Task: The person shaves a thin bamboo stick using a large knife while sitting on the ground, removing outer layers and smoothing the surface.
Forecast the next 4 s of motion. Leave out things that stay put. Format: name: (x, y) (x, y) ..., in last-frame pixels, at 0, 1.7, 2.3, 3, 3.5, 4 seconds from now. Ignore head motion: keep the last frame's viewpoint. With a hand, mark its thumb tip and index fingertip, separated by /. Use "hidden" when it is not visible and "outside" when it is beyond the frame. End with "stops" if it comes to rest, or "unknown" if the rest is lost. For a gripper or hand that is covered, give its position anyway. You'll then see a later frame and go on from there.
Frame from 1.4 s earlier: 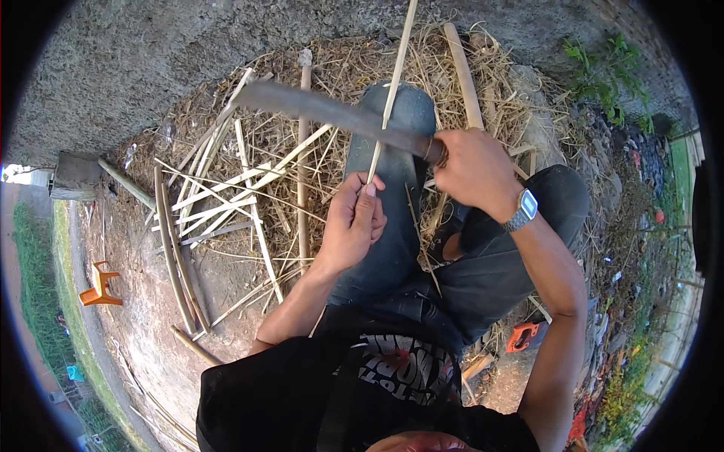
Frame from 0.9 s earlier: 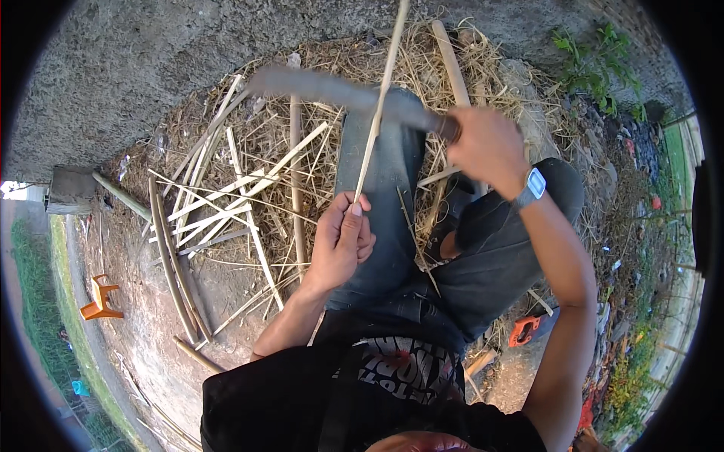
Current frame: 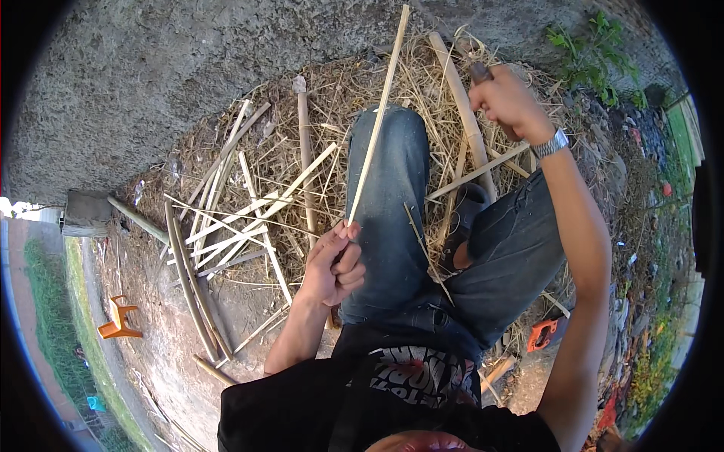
large knife with wooden handle: (475, 66) (511, 31) (359, 235) (481, 53) (354, 181) (356, 184)
thin bamboo stick: (379, 119) (395, 155) (384, 138) (409, 144) (382, 115) (379, 118)
left hand: (341, 227)/(352, 232) (363, 278)/(372, 286) (359, 238)/(372, 246) (360, 252)/(368, 268) (358, 207)/(365, 223) (361, 221)/(359, 233)
right hand: (474, 93)/(482, 95) (505, 48)/(511, 56) (440, 236)/(433, 213) (475, 79)/(487, 89) (438, 194)/(435, 182) (447, 181)/(439, 167)

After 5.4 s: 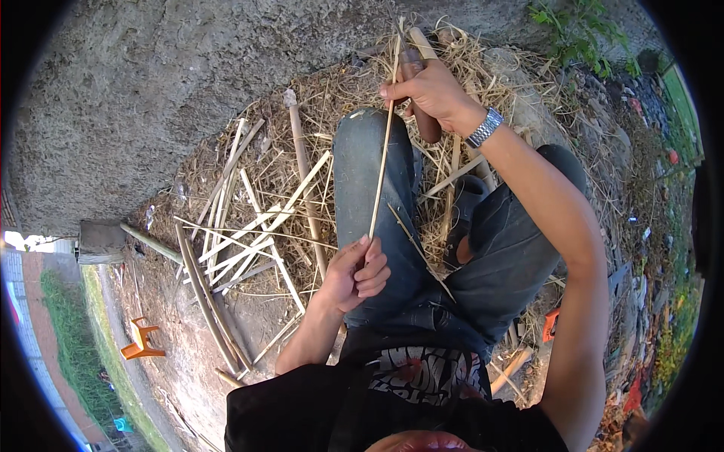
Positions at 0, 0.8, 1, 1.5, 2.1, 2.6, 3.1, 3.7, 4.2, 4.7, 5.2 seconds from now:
large knife with wooden handle: (407, 47) (371, 124) (390, 104) (500, 44) (343, 208) (350, 197) (354, 169) (417, 49) (339, 122) (348, 168) (352, 169)
thin bamboo stick: (386, 145) (388, 140) (402, 152) (363, 162) (373, 156) (369, 175) (367, 186) (384, 191) (359, 196) (356, 223) (366, 225)
left hand: (360, 230)/(370, 251) (372, 231)/(384, 242) (379, 239)/(390, 251) (338, 263)/(351, 276) (354, 213)/(351, 228) (353, 230)/(343, 249) (347, 254)/(337, 271) (357, 260)/(360, 284) (351, 211)/(378, 214) (349, 242)/(368, 250) (362, 243)/(378, 253)
right hand: (382, 87)/(390, 92) (460, 158)/(455, 149) (462, 139)/(465, 137) (498, 56)/(501, 65) (439, 214)/(432, 202) (445, 200)/(443, 191) (447, 156)/(444, 151) (405, 97)/(415, 100) (405, 168)/(422, 155) (435, 173)/(426, 156) (447, 172)/(438, 159)

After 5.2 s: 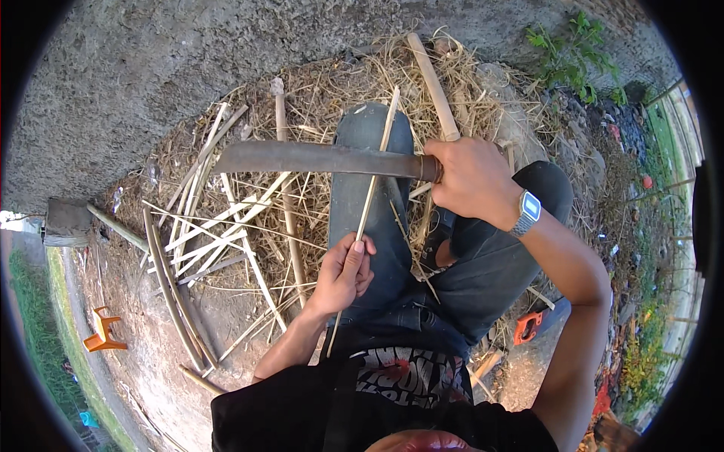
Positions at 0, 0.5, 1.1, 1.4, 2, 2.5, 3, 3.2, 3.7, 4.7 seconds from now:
large knife with wooden handle: (356, 162) (480, 60) (359, 143) (363, 112) (381, 83) (355, 126) (364, 108) (369, 113) (358, 100) outside
thin bamboo stick: (363, 220) (370, 250) (353, 199) (343, 200) (337, 211) (344, 206) (344, 209) (346, 217) (359, 217) (342, 44)
left hand: (358, 239)/(373, 250) (365, 274)/(376, 283) (342, 221)/(361, 237) (329, 233)/(346, 250) (321, 236)/(330, 258) (330, 226)/(323, 243) (332, 248)/(323, 257) (333, 254)/(322, 264) (339, 219)/(346, 237) (337, 63)/(352, 88)
right hand: (451, 175)/(443, 162) (488, 86)/(495, 89) (401, 162)/(430, 145) (401, 140)/(430, 131) (427, 124)/(449, 134) (392, 156)/(423, 141) (404, 135)/(433, 134) (413, 141)/(439, 128) (400, 137)/(433, 141) outside/(480, 38)

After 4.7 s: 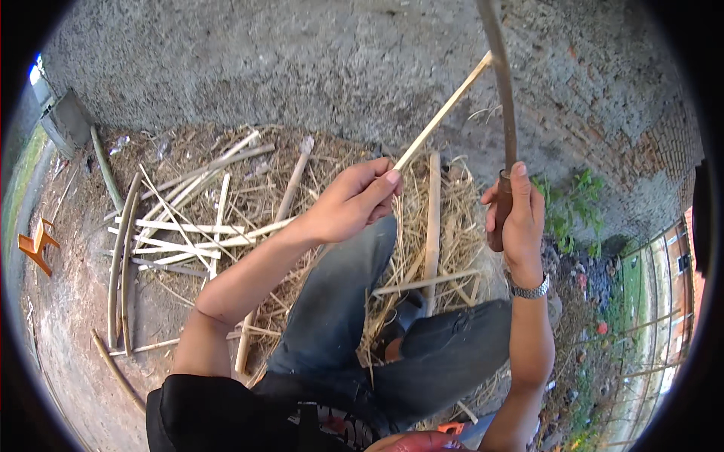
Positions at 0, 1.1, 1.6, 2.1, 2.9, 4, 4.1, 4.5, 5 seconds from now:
large knife with wooden handle: (508, 113) (498, 167) (452, 187) (543, 221) (514, 210) (430, 196) (431, 196) (549, 209) (420, 189)
thin bamboo stick: (405, 158) (464, 169) (433, 215) (398, 219) (412, 217) (423, 216) (422, 218) (417, 229) (421, 227)
left hand: (396, 171)/(395, 193) (474, 142)/(478, 149) (462, 195)/(462, 205) (425, 200)/(428, 210) (429, 199)/(432, 210) (445, 200)/(441, 207) (445, 203)/(439, 209) (439, 213)/(437, 218) (444, 200)/(447, 212)
right hand: (519, 161)/(495, 190) (481, 197)/(486, 209) (493, 229)/(496, 218) (526, 242)/(529, 244) (508, 229)/(511, 227) (482, 235)/(482, 222) (483, 234)/(482, 222) (530, 230)/(531, 231) (468, 244)/(468, 232)

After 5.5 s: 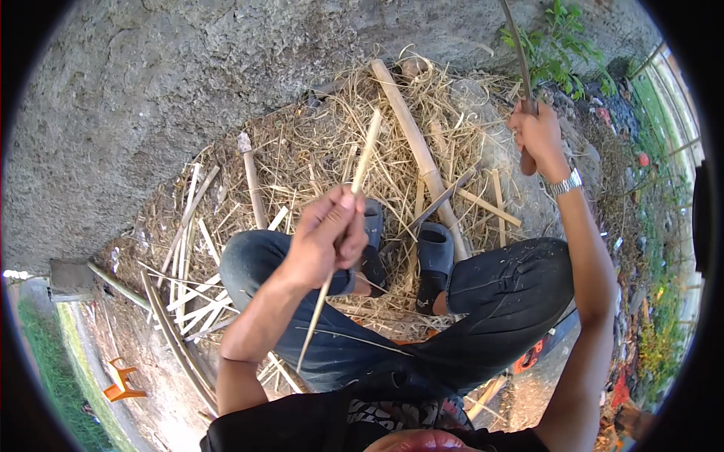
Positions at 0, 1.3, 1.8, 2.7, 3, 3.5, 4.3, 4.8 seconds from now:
large knife with wooden handle: (526, 77) (481, 42) (268, 189) (293, 183) (505, 65) (279, 231) (418, 37) (472, 315)
thin bamboo stick: (342, 232) (418, 143) (300, 135) (337, 145) (272, 179) (308, 143) (350, 200) (422, 208)
left hand: (348, 190)/(361, 206) (288, 217)/(363, 244) (298, 220)/(320, 247) (319, 254)/(331, 276) (271, 307)/(286, 326) (295, 258)/(313, 282) (299, 330)/(309, 345) (420, 369)/(416, 372)
right hand: (518, 114)/(520, 112) (431, 94)/(435, 93) (378, 198)/(376, 177) (397, 182)/(378, 159) (500, 77)/(501, 72) (395, 228)/(373, 206) (471, 105)/(469, 104) (450, 330)/(452, 317)

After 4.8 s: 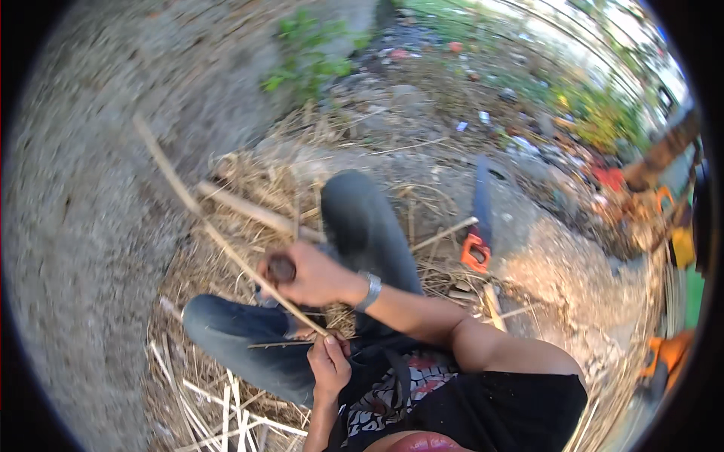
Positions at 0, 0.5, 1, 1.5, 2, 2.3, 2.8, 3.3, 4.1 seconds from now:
large knife with wooden handle: (279, 268) (333, 302) (351, 304) (287, 245) (267, 298) (264, 324) (270, 248) (326, 187) (269, 344)
thin bamboo stick: (224, 245) (264, 265) (277, 286) (256, 337) (273, 344) (265, 379) (282, 368) (293, 368) (289, 363)
narrow bamboo sliver: (283, 344) (283, 344) (283, 344) (283, 344) (283, 344) (283, 344) (280, 300) hidden hidden
left hand: (328, 334)/(340, 341) (331, 343)/(345, 346) (351, 330)/(325, 318) (287, 325)/(281, 327) (264, 332)/(268, 331) (230, 359)/(233, 352) (262, 356)/(268, 345) (299, 370)/(305, 363) (276, 350)/(286, 344)
right hand: (276, 286)/(268, 278) (320, 315)/(323, 310) (350, 323)/(346, 309) (336, 291)/(340, 280) (304, 319)/(309, 305) (294, 338)/(290, 322) (297, 290)/(291, 269) (352, 221)/(356, 205) (302, 340)/(306, 319)

